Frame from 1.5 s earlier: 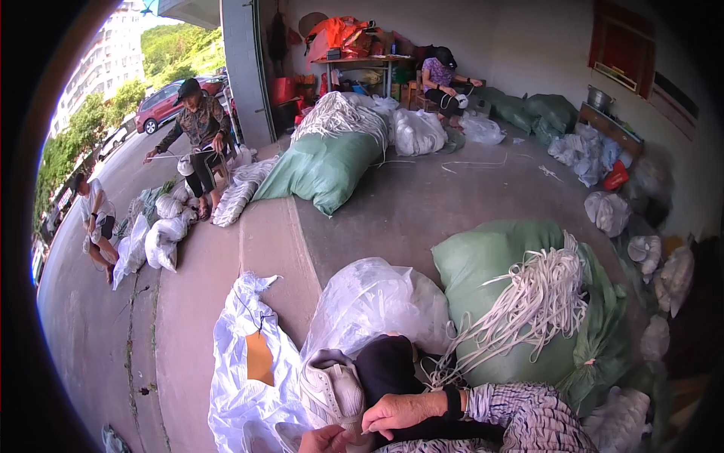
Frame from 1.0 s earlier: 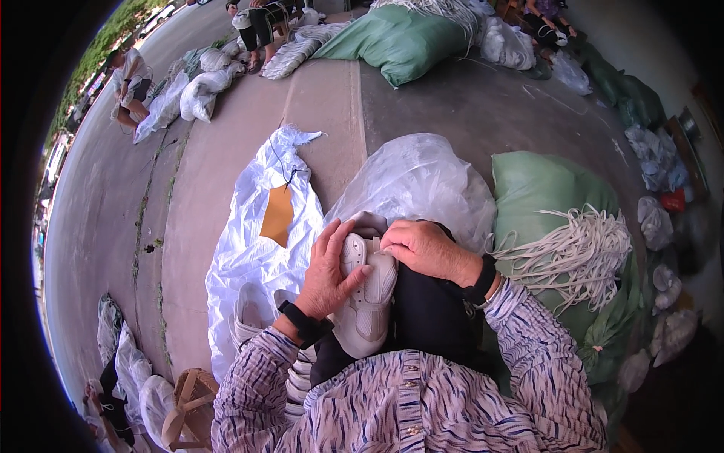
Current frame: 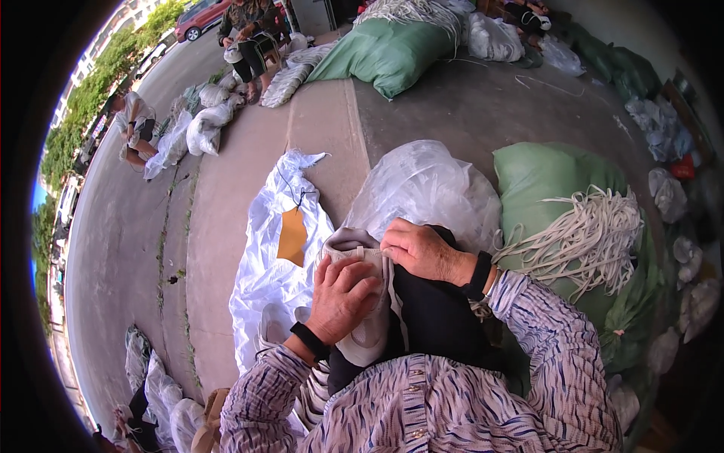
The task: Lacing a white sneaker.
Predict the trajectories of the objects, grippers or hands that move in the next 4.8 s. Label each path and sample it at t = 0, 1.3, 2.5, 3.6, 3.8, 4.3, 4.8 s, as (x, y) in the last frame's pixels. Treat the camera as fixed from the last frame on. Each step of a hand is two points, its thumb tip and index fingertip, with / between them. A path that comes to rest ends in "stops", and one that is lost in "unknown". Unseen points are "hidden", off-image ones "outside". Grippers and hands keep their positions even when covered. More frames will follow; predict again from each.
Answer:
white shoelace: (395, 297) (371, 258) (395, 267) (389, 308) (385, 308) (379, 312) (375, 315)
left hand: (371, 298)/(377, 284) (373, 270)/(350, 231) (371, 297)/(331, 247) unknown
right hand: (389, 250)/(388, 247) (374, 260)/(380, 262) (400, 270)/(395, 269) (395, 306)/(399, 303) (392, 303)/(396, 302) (387, 308)/(389, 302) (386, 306)/(389, 305)

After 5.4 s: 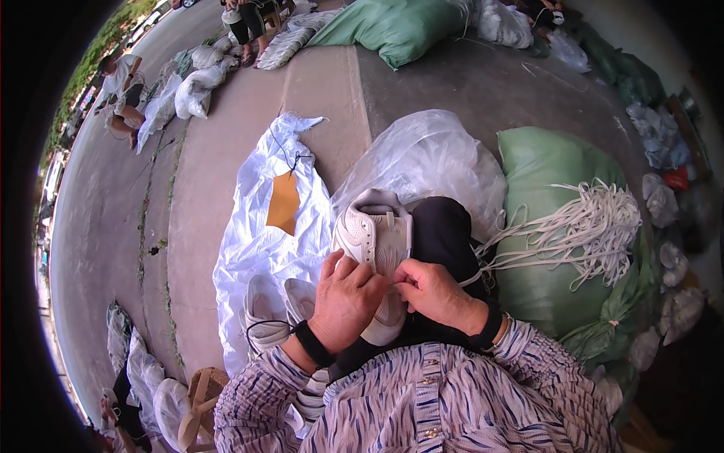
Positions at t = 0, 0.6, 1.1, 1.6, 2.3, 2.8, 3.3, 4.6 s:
white sneaker: (377, 258) (373, 267) (373, 267) (373, 267) (373, 267) (375, 267) (376, 262) (362, 237)
white shoelace: (393, 284) (371, 283) (383, 282) (401, 284) (395, 284) (405, 303) (422, 296) hidden
left hand: (374, 294)/(381, 287) (130, 288)/(138, 278) (123, 303)/(129, 309) (147, 300)/(150, 302) (369, 254)/(374, 253) (393, 275)/(389, 273) (412, 273)/(411, 264) (425, 262)/(422, 255)
right hand: (398, 284)/(399, 280) (488, 305)/(494, 306) (584, 257)/(578, 253) (671, 290)/(671, 287) (449, 263)/(443, 261) (412, 292)/(412, 291) (414, 280)/(415, 286) (410, 277)/(409, 278)

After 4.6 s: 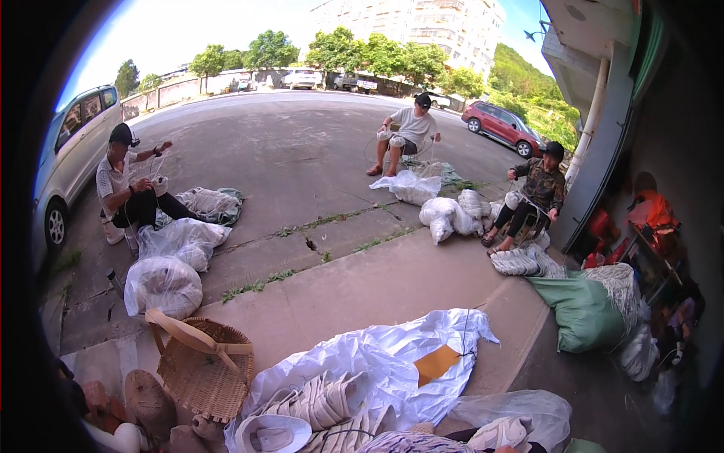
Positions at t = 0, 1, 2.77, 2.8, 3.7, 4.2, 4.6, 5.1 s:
white sneaker: (498, 437) (497, 445) outside outside outside stops
left hand: outside outside outside outside (514, 447)/(512, 452) (488, 446)/(491, 446) outside outside
right hand: outside outside outside outside outside outside (529, 445)/(519, 445) outside

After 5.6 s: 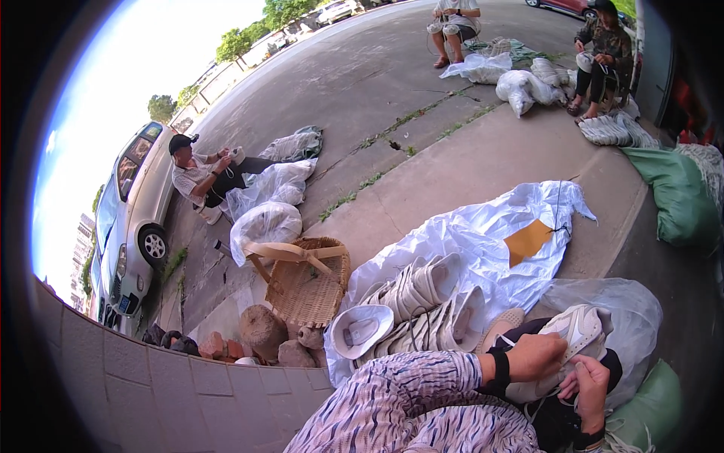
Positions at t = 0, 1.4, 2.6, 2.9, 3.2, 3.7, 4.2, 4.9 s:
white sneaker: (560, 345) (565, 352) (546, 373) (546, 373) (546, 373) (546, 373) (546, 373) (560, 357)
white shoelace: (562, 391) hidden (584, 392) (586, 385) (576, 391) (569, 395) (568, 394) (606, 356)
left hand: (555, 362)/(552, 354) (559, 368)/(562, 364) (623, 341)/(622, 339) (629, 333)/(626, 333) (628, 340)/(631, 328) (625, 345)/(630, 333) (620, 364)/(625, 353) (544, 388)/(577, 333)
right hand: (576, 362)/(567, 361) (567, 365)/(566, 366) (619, 343)/(610, 346) (625, 339)/(617, 336) (645, 338)/(640, 325) (631, 344)/(628, 336) (621, 357)/(615, 347) (680, 290)/(669, 288)

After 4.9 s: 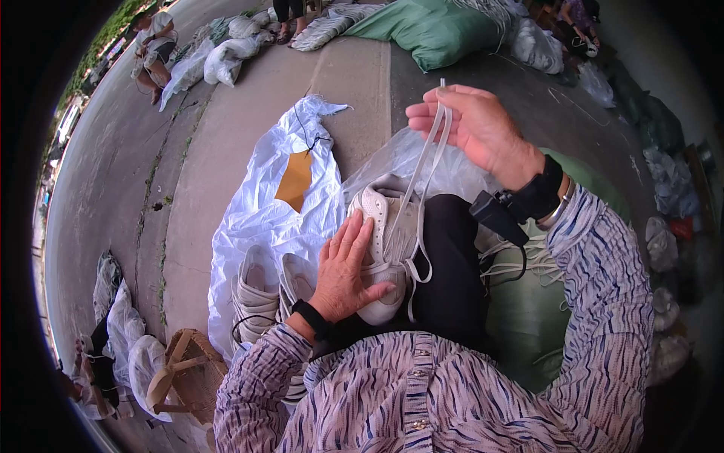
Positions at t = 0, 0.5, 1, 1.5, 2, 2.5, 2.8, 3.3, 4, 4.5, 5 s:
white shoelace: (413, 215) (447, 216) (486, 218) (410, 246) (398, 262) (402, 245) (422, 212) (398, 218) (450, 227) (435, 268) (398, 234)
left hand: (393, 289)/(369, 222) (389, 251)/(380, 205) (441, 233)/(443, 240) (361, 271)/(379, 263) (354, 264)/(355, 260) (395, 291)/(372, 235) (395, 293)/(372, 236) (387, 296)/(364, 240) (383, 270)/(376, 233) (402, 264)/(402, 261) (255, 187)/(260, 189)

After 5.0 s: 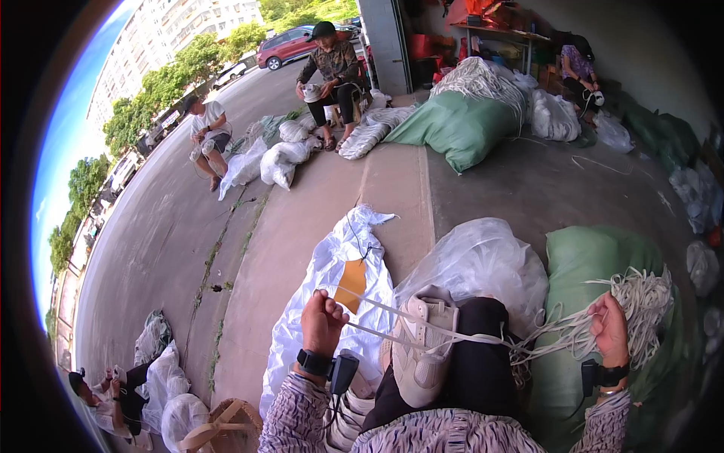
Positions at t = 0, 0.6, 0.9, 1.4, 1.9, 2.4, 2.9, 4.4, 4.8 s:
white shoelace: (436, 334) (407, 358) (409, 356) (432, 356) (428, 354) (429, 354) (432, 355) (447, 355) (452, 362)
left hand: (319, 294)/(324, 297) (165, 358)/(174, 359) (272, 331)/(284, 338) (413, 360)/(403, 359) (404, 353)/(406, 356) (410, 350)/(404, 352) (409, 352)/(411, 345) (449, 336)/(449, 331) (447, 350)/(448, 343)
right hand: (610, 291)/(602, 303) (554, 327)/(548, 316) (454, 335)/(455, 334) (455, 352)/(460, 353) stops

